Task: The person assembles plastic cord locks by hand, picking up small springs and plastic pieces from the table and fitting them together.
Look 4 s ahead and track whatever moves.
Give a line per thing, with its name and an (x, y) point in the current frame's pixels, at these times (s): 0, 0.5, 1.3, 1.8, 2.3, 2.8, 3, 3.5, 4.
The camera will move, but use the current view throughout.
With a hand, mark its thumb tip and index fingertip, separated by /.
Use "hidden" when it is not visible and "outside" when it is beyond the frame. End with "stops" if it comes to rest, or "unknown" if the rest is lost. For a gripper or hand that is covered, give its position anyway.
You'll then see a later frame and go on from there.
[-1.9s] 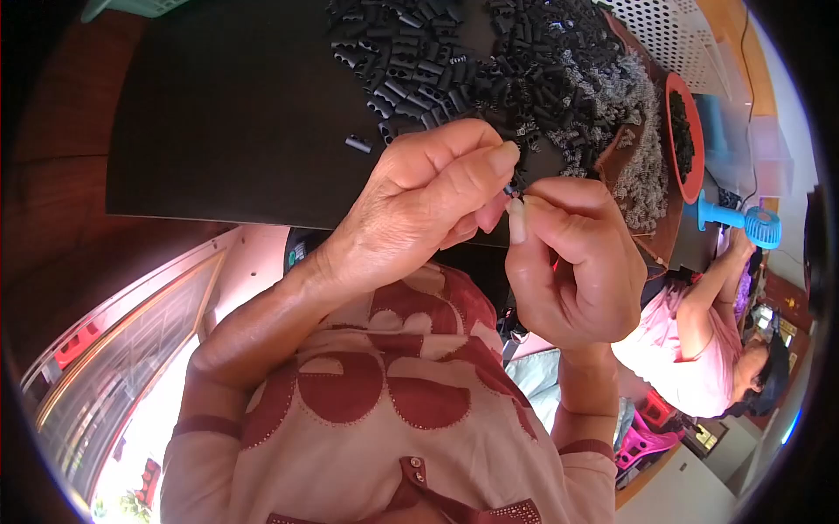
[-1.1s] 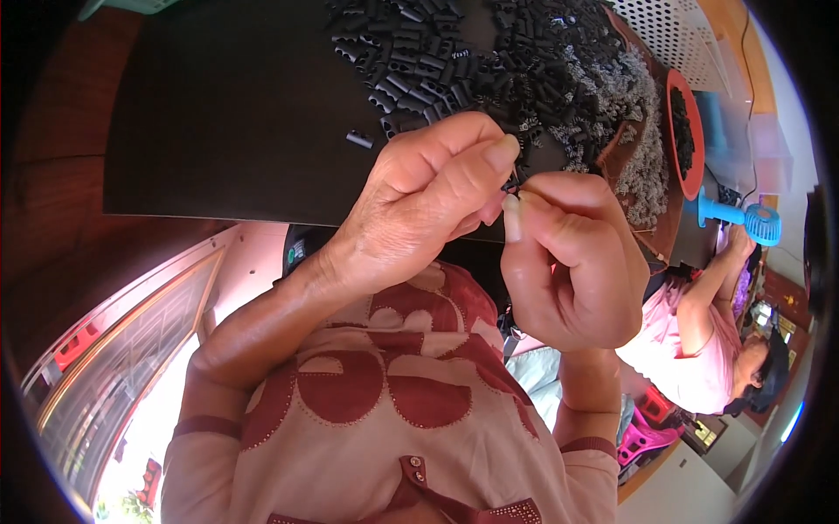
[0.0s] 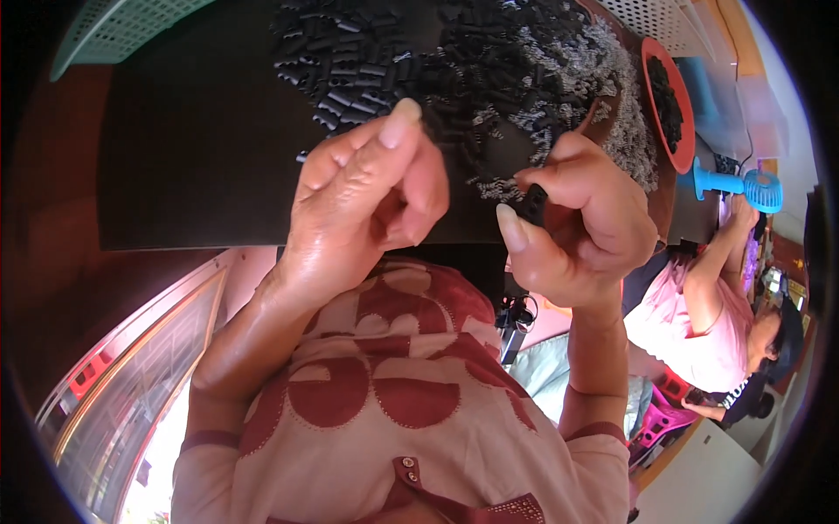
black plastic cord lock: (531, 206) (669, 99) hidden hidden hidden hidden hidden hidden hidden
black plastic cord lock body: hidden hidden hidden hidden hidden (487, 162) (468, 162) (445, 188) (446, 209)
left hand: (384, 105)/(410, 197) (394, 136)/(404, 225) (470, 218)/(434, 243) (475, 207)/(440, 240) (465, 176)/(449, 221) (448, 139)/(482, 165) (429, 141)/(469, 156) (414, 165)/(441, 185) (428, 192)/(439, 203)
right hand: (500, 213)/(533, 184) (671, 106)/(676, 95) (538, 71)/(526, 57) (533, 102)/(541, 87) (543, 93)/(545, 86) (504, 176)/(497, 149) (500, 181)/(498, 139) (522, 128)/(508, 110) (532, 53)/(517, 35)

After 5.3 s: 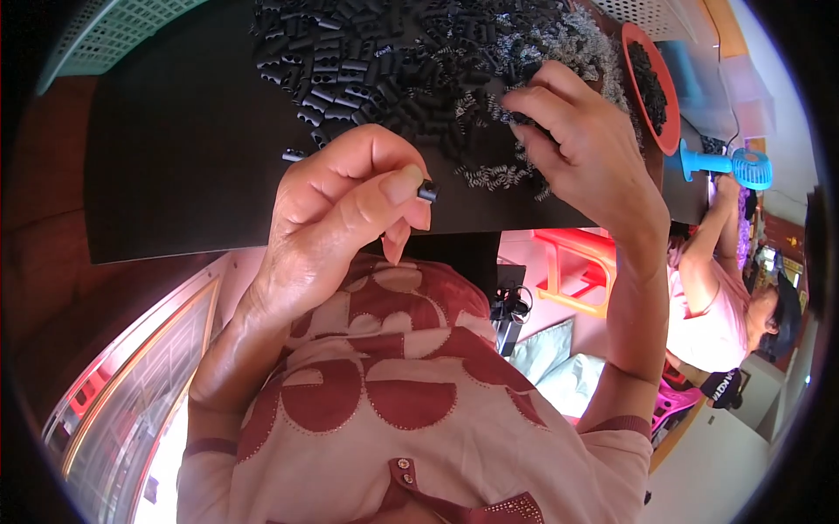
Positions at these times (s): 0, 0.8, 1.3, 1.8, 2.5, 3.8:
black plastic cord lock body: (426, 191) (425, 190) (429, 186) (414, 149) (434, 144) (429, 170)
left hand: (402, 172)/(421, 187) (397, 172)/(419, 183) (399, 167)/(425, 176) (377, 123)/(407, 150) (395, 123)/(433, 150) (402, 151)/(425, 184)
right hand: (533, 128)/(530, 112) (550, 127)/(546, 114) (549, 118)/(548, 109) (530, 106)/(529, 95) (454, 143)/(459, 132) outside

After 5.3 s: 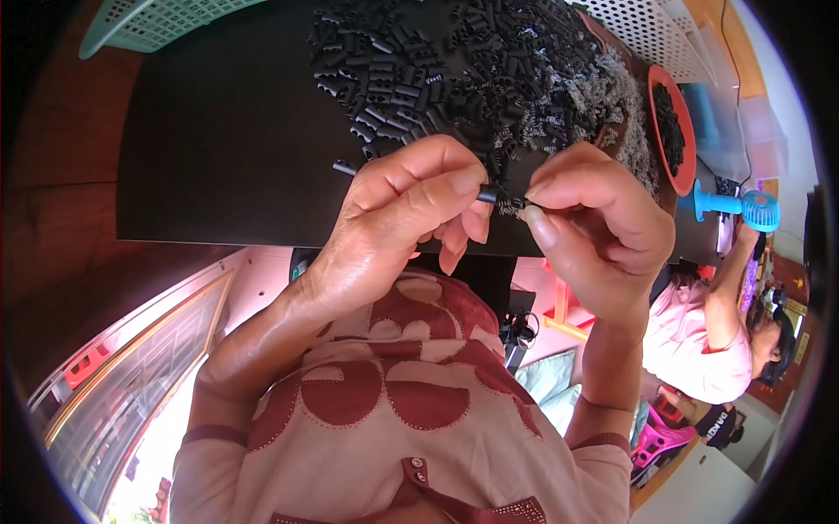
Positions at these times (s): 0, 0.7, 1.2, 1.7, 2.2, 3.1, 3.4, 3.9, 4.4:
black plastic cord lock body: (486, 195) (485, 204) (486, 216) (487, 238) (559, 235) hidden hidden hidden hidden
black plastic plunger: (518, 204) (501, 209) hidden hidden hidden hidden hidden hidden hidden
left hand: (461, 166)/(483, 189) (464, 167)/(487, 196) (470, 182)/(486, 213) (480, 188)/(485, 224) (429, 142)/(451, 224) (450, 149)/(460, 227) (490, 206)/(459, 257) (512, 293)/(466, 293) (496, 322)/(459, 307)
right hand: (534, 209)/(539, 193) (514, 218)/(523, 217) (496, 231)/(510, 221) (474, 260)/(475, 184) (538, 248)/(568, 216) (675, 145)/(679, 130) (625, 140)/(621, 122) (550, 139)/(530, 100) (496, 179)/(488, 163)

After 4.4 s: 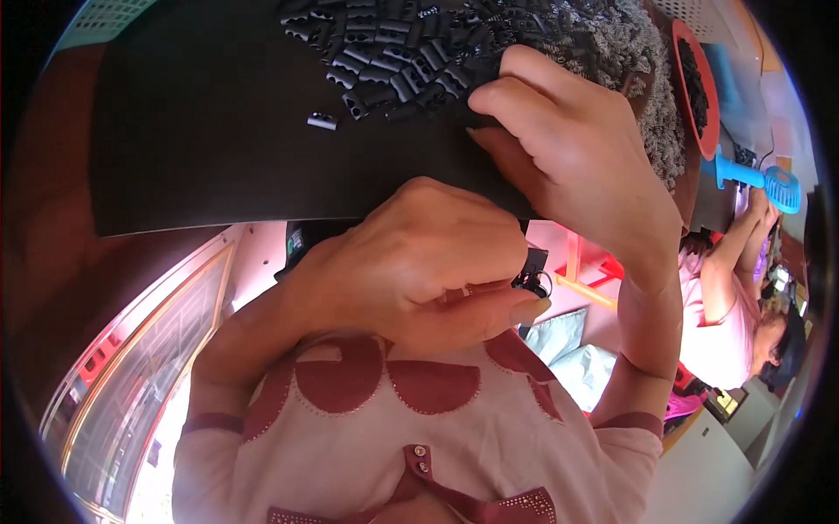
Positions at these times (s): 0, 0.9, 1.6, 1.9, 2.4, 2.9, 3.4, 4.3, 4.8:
black plastic cord lock body: hidden hidden (500, 233) (497, 240) (473, 224) (518, 181) (534, 174) hidden hidden
left hand: (511, 304)/(466, 287) (477, 237)/(490, 230) (477, 203)/(491, 234) (476, 207)/(494, 236) (446, 192)/(470, 221) (480, 143)/(503, 191) (501, 136)/(528, 181) (490, 116)/(507, 155) (493, 120)/(505, 157)
right hand: (508, 129)/(498, 108) (487, 247)/(493, 220) (615, 132)/(615, 124) (593, 108)/(590, 99) (562, 99)/(562, 91) (550, 178)/(564, 172) (551, 178)/(561, 164) outside outside

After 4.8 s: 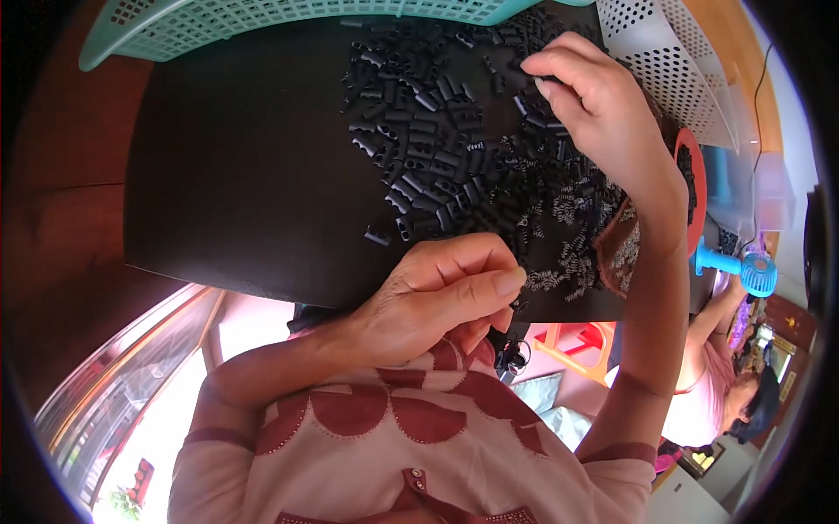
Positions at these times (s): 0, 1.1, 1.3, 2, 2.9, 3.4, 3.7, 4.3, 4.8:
right hand: (550, 86)/(539, 71) (548, 116)/(540, 104) (565, 100)/(556, 90) (563, 67)/(552, 51) (556, 49)/(553, 42) (579, 30)/(556, 2) (576, 48)/(547, 27) (570, 63)/(558, 57) (575, 41)/(566, 41)

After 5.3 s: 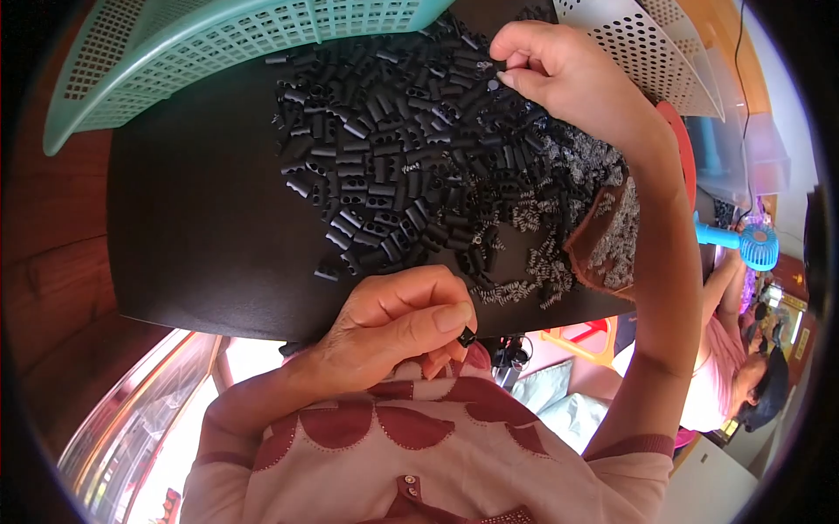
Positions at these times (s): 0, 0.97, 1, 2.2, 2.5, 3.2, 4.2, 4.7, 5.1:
black plastic cord lock body: (465, 337) (462, 336) (462, 336) (466, 337) (467, 336) (466, 336) (454, 310) (455, 303) (468, 311)
black plastic plunger: hidden hidden hidden hidden hidden hidden (517, 99) (508, 265) (500, 323)
left hand: (455, 310)/(461, 331) (447, 309)/(459, 329) (447, 310)/(459, 329) (454, 309)/(467, 327) (456, 309)/(467, 327) (455, 310)/(467, 327) (434, 273)/(447, 307) (426, 271)/(442, 303) (438, 282)/(459, 299)
right hand: (513, 73)/(508, 58) (518, 60)/(510, 60) (516, 61)/(508, 60) (549, 111)/(536, 86) (535, 106)/(521, 90) (512, 103)/(502, 87) (532, 122)/(540, 112) (521, 281)/(525, 262) (519, 331)/(518, 341)

